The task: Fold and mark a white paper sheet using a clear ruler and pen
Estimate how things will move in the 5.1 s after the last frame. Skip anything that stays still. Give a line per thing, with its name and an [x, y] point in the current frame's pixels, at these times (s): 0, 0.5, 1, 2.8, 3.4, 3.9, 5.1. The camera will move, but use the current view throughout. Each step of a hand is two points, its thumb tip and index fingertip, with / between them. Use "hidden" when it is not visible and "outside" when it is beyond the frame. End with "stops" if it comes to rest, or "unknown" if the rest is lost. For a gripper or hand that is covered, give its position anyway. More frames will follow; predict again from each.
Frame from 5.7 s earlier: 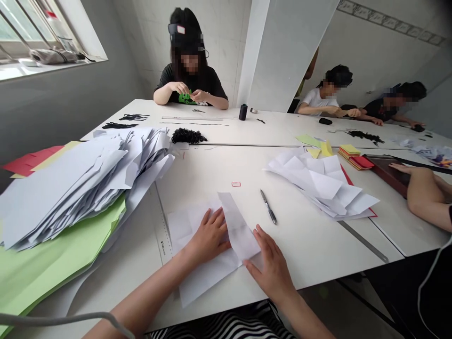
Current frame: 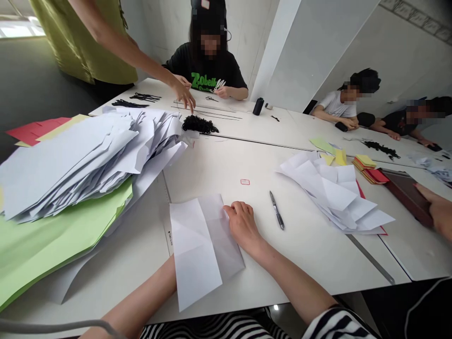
white paper sheet with grid creases: [205, 247] [205, 245] [224, 237] [220, 243] [231, 223] [231, 231] [227, 223]
right hand: [236, 216]/[223, 209] [230, 200]/[219, 196] [245, 197]/[238, 189] [253, 225]/[247, 212] [233, 301]/[215, 297] [283, 253]/[277, 239] [260, 252]/[263, 254]

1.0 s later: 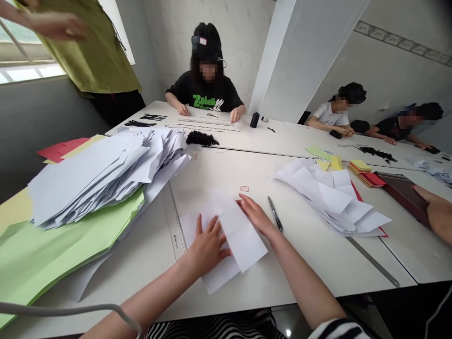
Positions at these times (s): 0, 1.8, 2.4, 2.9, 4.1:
white paper sheet with grid creases: [226, 240] [222, 246] [233, 227] [232, 235] [229, 227]
left hand: [234, 248]/[234, 232] [214, 258]/[221, 250] [217, 251]/[231, 237] [208, 272]/[222, 250] [206, 255]/[198, 260]
right hand: [244, 201]/[238, 195] [251, 227]/[246, 215] [234, 296]/[217, 291] [282, 253]/[274, 238] [260, 254]/[263, 256]

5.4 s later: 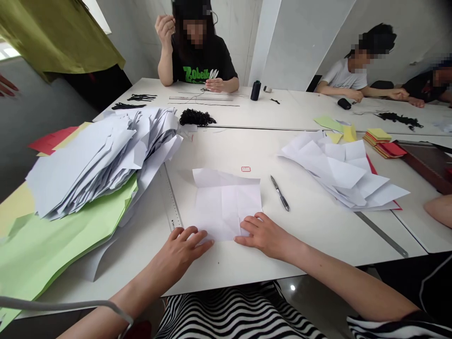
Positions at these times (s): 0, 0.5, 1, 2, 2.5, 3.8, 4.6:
white paper sheet with grid creases: [227, 205] [227, 207] [228, 201] [229, 203] [228, 194] [345, 172] [345, 172]
white paper sheet with diagonal folds: hidden hidden hidden hidden hidden [63, 170] [45, 172]
left hand: [190, 247]/[213, 243] [166, 248]/[184, 243] [216, 255]/[233, 240] [217, 237]/[227, 214] [213, 223]/[218, 222] [31, 203]/[16, 192] outside
right hand: [253, 236]/[238, 240] [253, 235]/[239, 241] [246, 238]/[231, 239] [270, 234]/[261, 217] [256, 232]/[255, 220] unknown

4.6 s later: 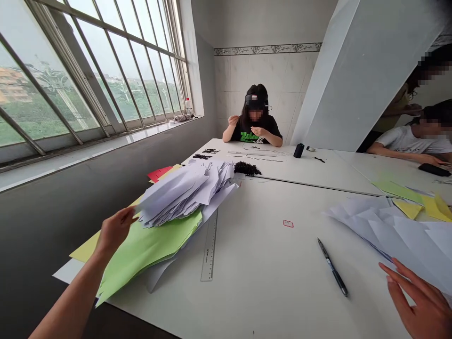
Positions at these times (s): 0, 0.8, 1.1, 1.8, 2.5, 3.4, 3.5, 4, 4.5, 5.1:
white paper sheet with diagonal folds: [168, 191] [267, 252] [265, 260] [268, 261] [278, 277] [275, 285] [278, 285] [276, 292] [273, 288] [260, 293]
clear plastic ruler: [210, 243] [210, 243] [210, 243] [210, 243] [210, 243] [210, 243] [210, 243] [215, 232] [222, 234] [258, 247]
left hand: [135, 210]/[137, 209] [255, 295]/[268, 285] [250, 277]/[262, 248] [236, 250]/[240, 253] [258, 299]/[265, 282] [258, 316]/[272, 313] [244, 282]/[252, 278] [213, 241]/[216, 224] [219, 238]/[225, 222] [250, 256]/[256, 247]
right hand: [387, 282]/[379, 266] [335, 264]/[331, 247] [292, 281]/[287, 251] [313, 274]/[305, 276] [306, 301]/[297, 275] [278, 333]/[262, 293] [275, 338]/[258, 304] outside/[259, 332] outside/[256, 314] [297, 336]/[280, 333]

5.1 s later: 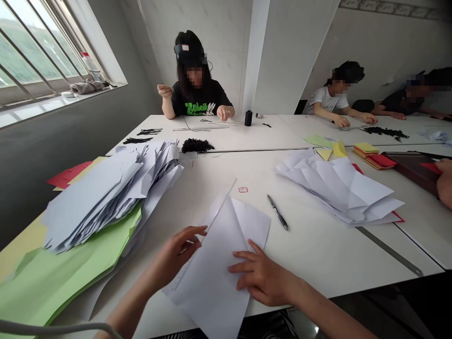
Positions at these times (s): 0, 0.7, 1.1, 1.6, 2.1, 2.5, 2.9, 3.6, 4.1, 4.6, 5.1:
white paper sheet with diagonal folds: [220, 268] [201, 272] [199, 274] [195, 273] [194, 264] stops
clear plastic ruler: [207, 232] [221, 242] [222, 243] [237, 233] [243, 233] [241, 236] [249, 232] [230, 221] [226, 216] [231, 218] [238, 222]
black and silver pen: [278, 212] [278, 212] [278, 212] [278, 212] [278, 212] [278, 212] [278, 212] [275, 206] [260, 202] [251, 207] [243, 216]
left hand: [200, 243]/[207, 231] [216, 247]/[223, 232] [219, 268]/[225, 232] outside/[201, 268] [210, 253]/[208, 238] [260, 194]/[258, 188] [250, 227]/[255, 214] [234, 227]/[232, 214] [230, 224]/[228, 208] [228, 220]/[224, 205] [230, 224]/[229, 212]
right hand: [251, 290]/[238, 295] outside/[200, 328] [241, 284]/[228, 269] [255, 290]/[241, 270] [258, 290]/[245, 271] [257, 291]/[245, 272] [259, 290]/[246, 270] [276, 210]/[274, 199] [262, 197]/[253, 191] [246, 203]/[248, 202] [237, 220]/[231, 213]

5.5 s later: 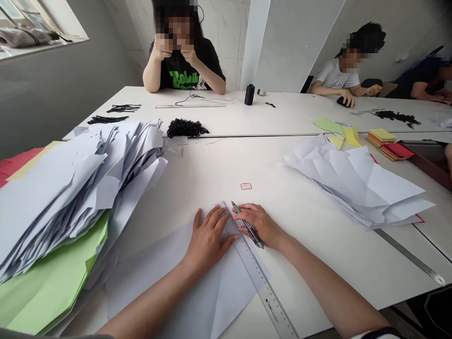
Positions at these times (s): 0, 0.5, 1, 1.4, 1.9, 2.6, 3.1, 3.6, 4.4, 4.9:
black and silver pen: [248, 224] [247, 225] [248, 223] [250, 221] [250, 221] [253, 220] [263, 207] [256, 202] stops
right hand: [241, 228]/[232, 220] [241, 227]/[233, 220] [244, 225]/[234, 217] [244, 224]/[234, 216] [244, 224]/[234, 216] [247, 220]/[236, 213] [253, 207]/[246, 203] [237, 203]/[241, 204] [240, 202]/[243, 205] [239, 205]/[244, 206]

